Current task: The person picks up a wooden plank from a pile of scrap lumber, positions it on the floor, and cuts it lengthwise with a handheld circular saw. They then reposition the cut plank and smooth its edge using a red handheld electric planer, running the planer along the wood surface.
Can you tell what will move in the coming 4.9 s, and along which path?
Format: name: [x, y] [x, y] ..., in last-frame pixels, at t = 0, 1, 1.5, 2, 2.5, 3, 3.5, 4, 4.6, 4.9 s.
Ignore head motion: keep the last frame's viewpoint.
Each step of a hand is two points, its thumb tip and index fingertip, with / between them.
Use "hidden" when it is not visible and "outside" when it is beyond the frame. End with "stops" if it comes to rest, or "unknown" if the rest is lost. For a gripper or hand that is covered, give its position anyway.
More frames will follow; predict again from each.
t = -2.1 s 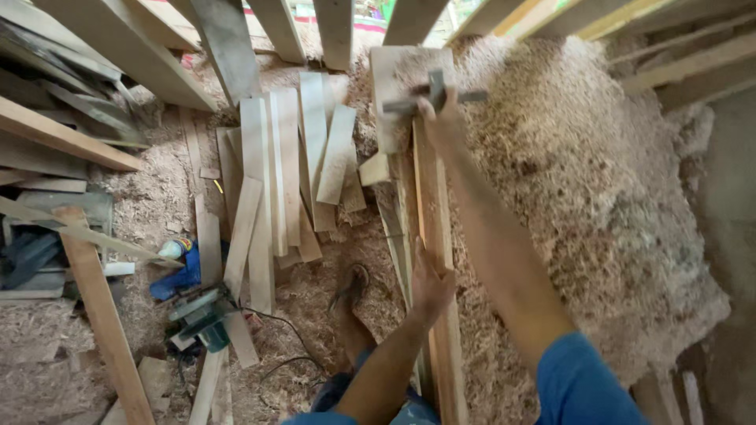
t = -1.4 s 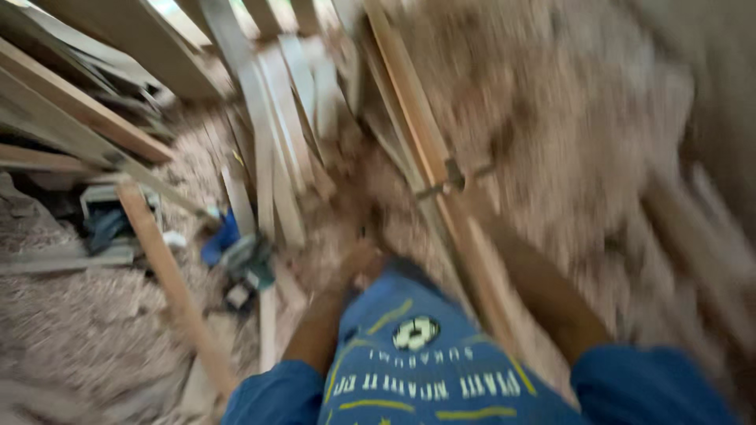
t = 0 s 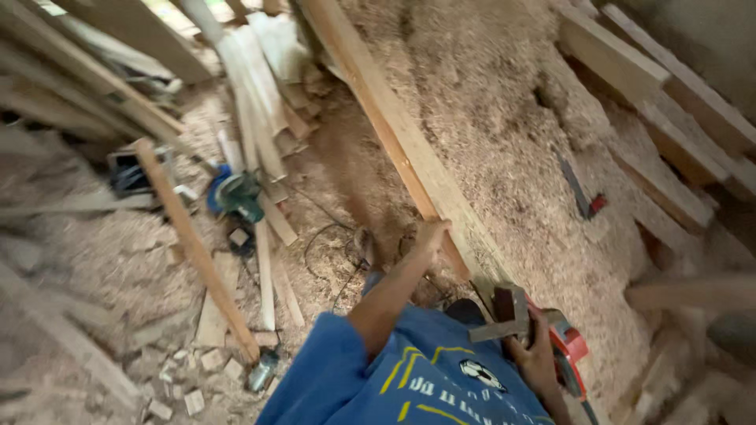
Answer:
wooden cross-shaped marking gauge: [510, 319] outside [368, 164] [430, 202] [500, 282] [507, 283] [441, 252] [331, 250] [264, 234] [259, 249]
long orange-brown wooden plank: [390, 142] outside [329, 26] [353, 91] [388, 137] [396, 144] [390, 136] stops
red electric planer: [565, 348] [565, 348] [565, 348] [565, 348] [565, 348] [565, 348] [565, 348] [515, 317] [324, 194] [298, 155]
left hand: [453, 208]/[435, 209] outside [294, 64]/[357, 54] [360, 153]/[393, 144] [457, 219]/[415, 209] [465, 222]/[450, 220] [439, 266]/[441, 264] [324, 255]/[335, 265] [267, 235]/[270, 241] [260, 248]/[265, 254]
right hand: [505, 337]/[524, 308] [252, 34]/outside [343, 198]/[368, 105] [388, 257]/[443, 167] [480, 297]/[510, 269] [491, 298]/[526, 270] [528, 314]/[548, 279] [484, 312]/[499, 298] [316, 195]/[320, 191] [293, 165]/[297, 153]

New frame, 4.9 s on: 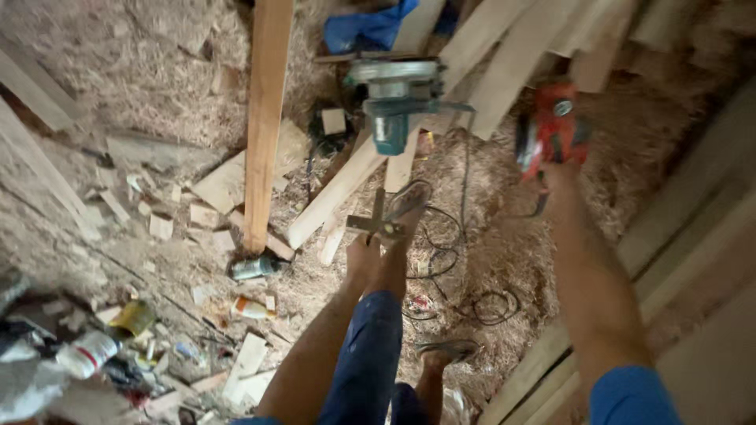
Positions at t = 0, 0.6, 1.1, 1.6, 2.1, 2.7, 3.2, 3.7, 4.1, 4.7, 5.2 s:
wooden cross-shaped marking gauge: [376, 224] [373, 208] [357, 194] hidden hidden hidden hidden hidden hidden hidden hidden
red electric planer: [553, 130] [522, 125] stops
teal circular saw: [393, 100] [384, 89] [461, 186] outside outside outside outside outside outside outside outside
left hand: [379, 231]/[377, 234] [376, 211]/[378, 216] [362, 194]/[363, 202] outside outside outside outside outside outside outside outside
right hand: [533, 145]/[557, 125] [382, 113]/[368, 83] [452, 213]/[465, 206] outside outside outside outside outside outside outside outside

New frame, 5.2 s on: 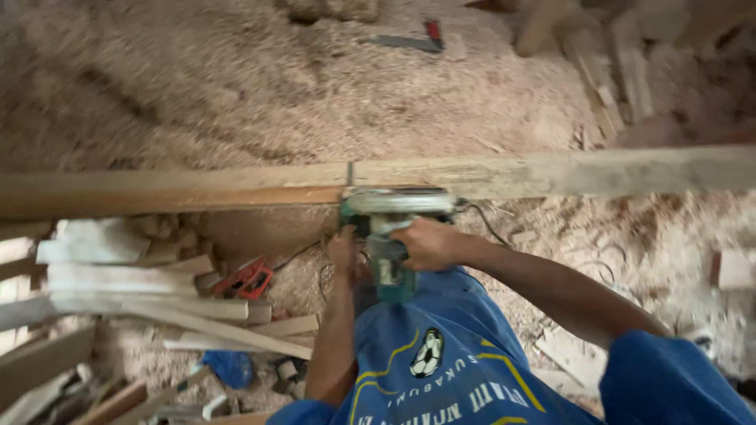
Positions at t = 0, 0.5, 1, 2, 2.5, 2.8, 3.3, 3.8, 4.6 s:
teal circular saw: [396, 230] [364, 232] [346, 233] [287, 236] [267, 233] [254, 232] [226, 234] [230, 232] [199, 239]
left hand: [354, 227]/[357, 220] [327, 227]/[330, 227] [304, 226]/[312, 225] [259, 230]/[262, 227] [234, 228]/[239, 224] [216, 224]/[229, 234] [204, 224]/[206, 220] [199, 220]/[209, 225] [168, 233]/[185, 235]
right hand: [407, 266]/[402, 248] [371, 268]/[364, 247] [352, 269]/[345, 249] [279, 269]/[278, 253] [259, 268]/[256, 249] [241, 269]/[240, 251] [210, 267]/[210, 249] [214, 265]/[217, 249] [180, 271]/[181, 257]

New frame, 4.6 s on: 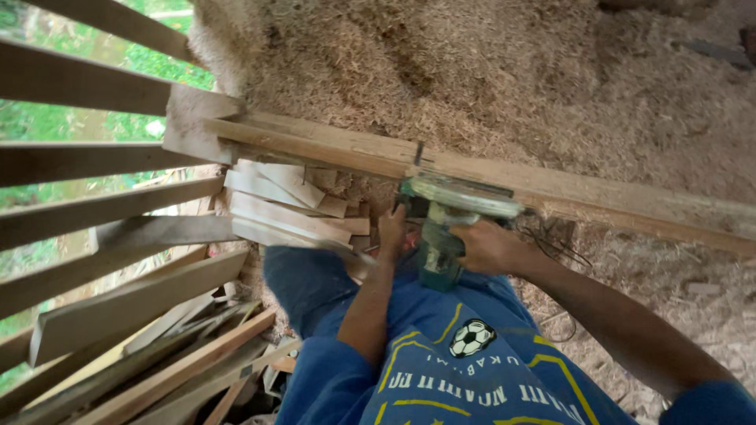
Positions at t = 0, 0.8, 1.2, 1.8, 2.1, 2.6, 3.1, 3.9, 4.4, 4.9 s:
teal circular saw: [451, 222] [411, 210] [396, 207] [376, 202] [360, 196] [336, 190] [316, 187] [284, 181] [270, 177] [254, 175]
left hand: [404, 203]/[409, 207] [370, 202]/[375, 193] [359, 197]/[365, 191] [335, 184]/[341, 181] [320, 177]/[334, 179] [308, 185]/[313, 173] [281, 167]/[293, 181] [254, 163]/[268, 165] [241, 160]/[254, 164] [225, 154]/[239, 159]
right hand: [458, 257]/[455, 242] [410, 252]/[409, 231] [396, 247]/[395, 230] [371, 237]/[371, 220] [355, 234]/[356, 216] [325, 227]/[325, 209] [302, 220]/[304, 203] [265, 214]/[272, 202] [253, 209]/[255, 197] [238, 206]/[240, 193]

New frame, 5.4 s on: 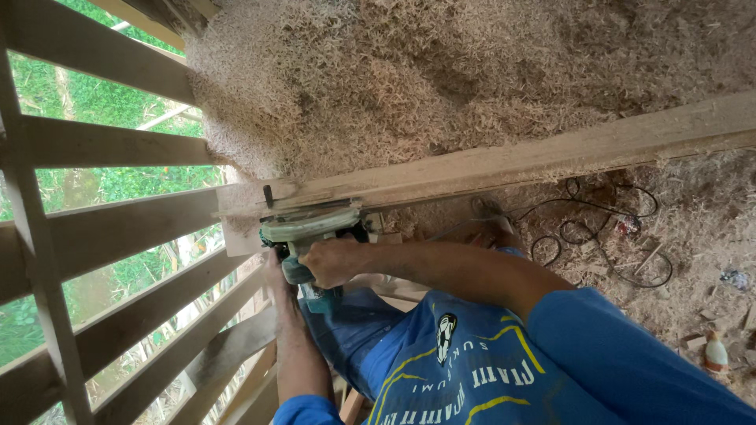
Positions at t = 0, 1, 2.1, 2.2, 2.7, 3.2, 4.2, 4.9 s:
teal circular saw: [312, 248] [290, 248] [424, 222] [486, 202] [736, 120] outside outside outside
left hand: [272, 241]/[285, 238] [253, 246]/[265, 245] [370, 221]/[376, 231] [406, 215]/[400, 239] [441, 317]/[442, 321] [559, 354]/[558, 355] outside outside
right hand: [319, 282]/[314, 270] [296, 283]/[293, 271] [475, 259]/[448, 228] [528, 233]/[501, 206] outside outside outside outside

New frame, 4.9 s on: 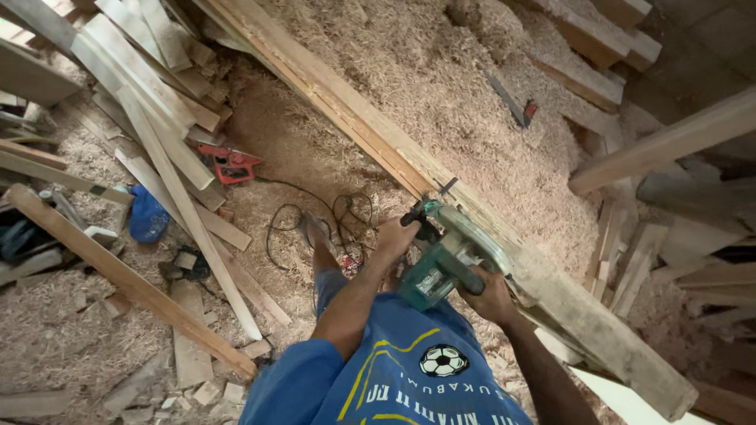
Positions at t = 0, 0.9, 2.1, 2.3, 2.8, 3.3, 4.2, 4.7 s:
teal circular saw: [451, 254] [437, 236] [401, 217] [394, 213] [382, 203] [367, 190] [356, 176] [346, 169]
left hand: [417, 223]/[410, 227] [408, 206]/[396, 213] [373, 181]/[360, 189] [366, 177]/[355, 185] [351, 170]/[346, 177] [340, 159]/[334, 166] [328, 147]/[322, 155] [320, 139]/[314, 151]
right hand: [457, 287]/[460, 277] [442, 271]/[447, 259] [406, 246]/[407, 235] [399, 244]/[399, 224] [383, 234]/[383, 217] [368, 222]/[372, 205] [357, 208]/[359, 192] [342, 198]/[346, 176]

